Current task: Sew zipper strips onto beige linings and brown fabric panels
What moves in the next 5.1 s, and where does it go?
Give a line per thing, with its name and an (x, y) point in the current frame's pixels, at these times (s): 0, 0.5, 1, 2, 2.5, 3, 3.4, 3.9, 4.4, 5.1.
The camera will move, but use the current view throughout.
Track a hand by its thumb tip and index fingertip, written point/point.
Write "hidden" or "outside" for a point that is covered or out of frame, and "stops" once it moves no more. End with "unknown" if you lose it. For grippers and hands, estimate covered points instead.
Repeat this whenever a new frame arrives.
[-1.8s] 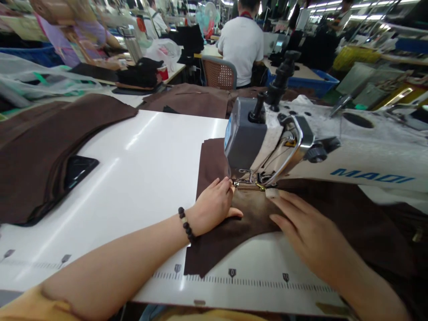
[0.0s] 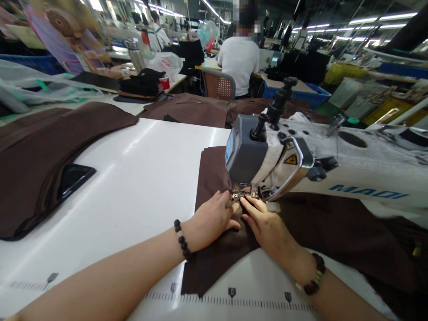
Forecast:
brown fabric panel with zipper: (280, 217) (278, 213) (278, 211) (277, 210) (251, 248) (252, 249) (249, 246) (250, 245) (251, 281) outside
left hand: (240, 229)/(235, 205) (239, 225)/(234, 203) (238, 222)/(234, 202) (238, 223)/(237, 202) (218, 202)/(222, 197) (237, 231)/(239, 214) (239, 230)/(241, 211) (236, 229)/(239, 216) outside outside
right hand: (246, 213)/(238, 201) (244, 210)/(239, 200) (243, 209)/(239, 199) (246, 213)/(243, 199) (257, 220)/(244, 208) (254, 223)/(240, 207) (254, 222)/(240, 208) (252, 219)/(237, 209) (271, 240)/(260, 244) unknown

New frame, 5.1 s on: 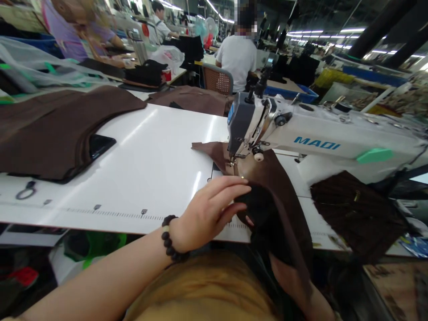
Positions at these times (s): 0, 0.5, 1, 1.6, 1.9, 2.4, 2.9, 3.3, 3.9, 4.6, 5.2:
brown fabric panel with zipper: (259, 196) (262, 197) (261, 197) (260, 195) (255, 195) (253, 194) (253, 199) (247, 210) (243, 210) (240, 205) (241, 199)
left hand: (245, 206)/(254, 195) (250, 226)/(247, 231) (251, 231)/(243, 235) (252, 232)/(241, 238) (246, 234)/(239, 239) (241, 234)/(233, 239) (239, 241)/(234, 243) (236, 197)/(234, 202) (216, 237)/(227, 218) (231, 218)/(233, 187) (235, 220)/(236, 190)

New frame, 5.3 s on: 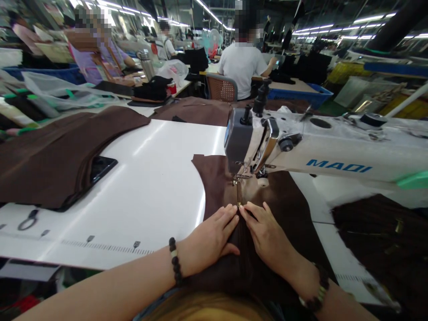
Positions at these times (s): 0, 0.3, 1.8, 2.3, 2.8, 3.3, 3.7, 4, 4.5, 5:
brown fabric panel with zipper: (246, 227) (246, 227) (242, 218) (243, 218) (243, 216) (243, 202) (242, 193) (241, 189) (241, 188) (242, 181)
left hand: (239, 256)/(239, 217) (240, 253)/(239, 215) (233, 223)/(234, 198) (235, 259)/(238, 227) (239, 259)/(240, 226) (238, 239)/(239, 211) (236, 226)/(239, 202) (237, 221)/(239, 199) (236, 225)/(239, 203) (236, 212)/(239, 195)
right hand: (252, 223)/(238, 209) (251, 221)/(238, 207) (243, 209)/(241, 190) (248, 228)/(239, 209) (248, 227)/(239, 209) (245, 212)/(238, 196) (244, 203)/(238, 188) (243, 199)/(238, 187) (244, 206)/(239, 192) (242, 196)/(240, 186)

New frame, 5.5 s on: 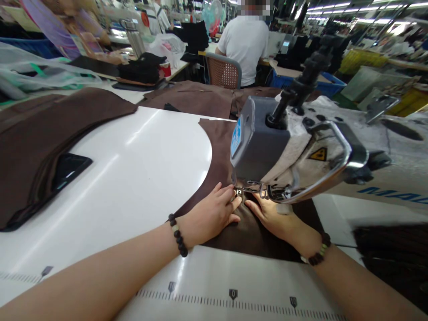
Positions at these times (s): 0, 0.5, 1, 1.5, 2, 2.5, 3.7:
brown fabric panel with zipper: (246, 185) (245, 184) (245, 184) (265, 210) (271, 223) (271, 222) (268, 218)
left hand: (240, 221)/(242, 199) (240, 218)/(241, 199) (240, 217)/(241, 200) (221, 192)/(222, 185) (235, 224)/(232, 206) (246, 228)/(237, 197) (243, 222)/(237, 195)
right hand: (250, 198)/(244, 202) (252, 199)/(247, 206) (249, 200)/(244, 205) (245, 271)/(242, 239) (271, 222)/(278, 201) (248, 212)/(243, 192) (245, 209)/(242, 192)

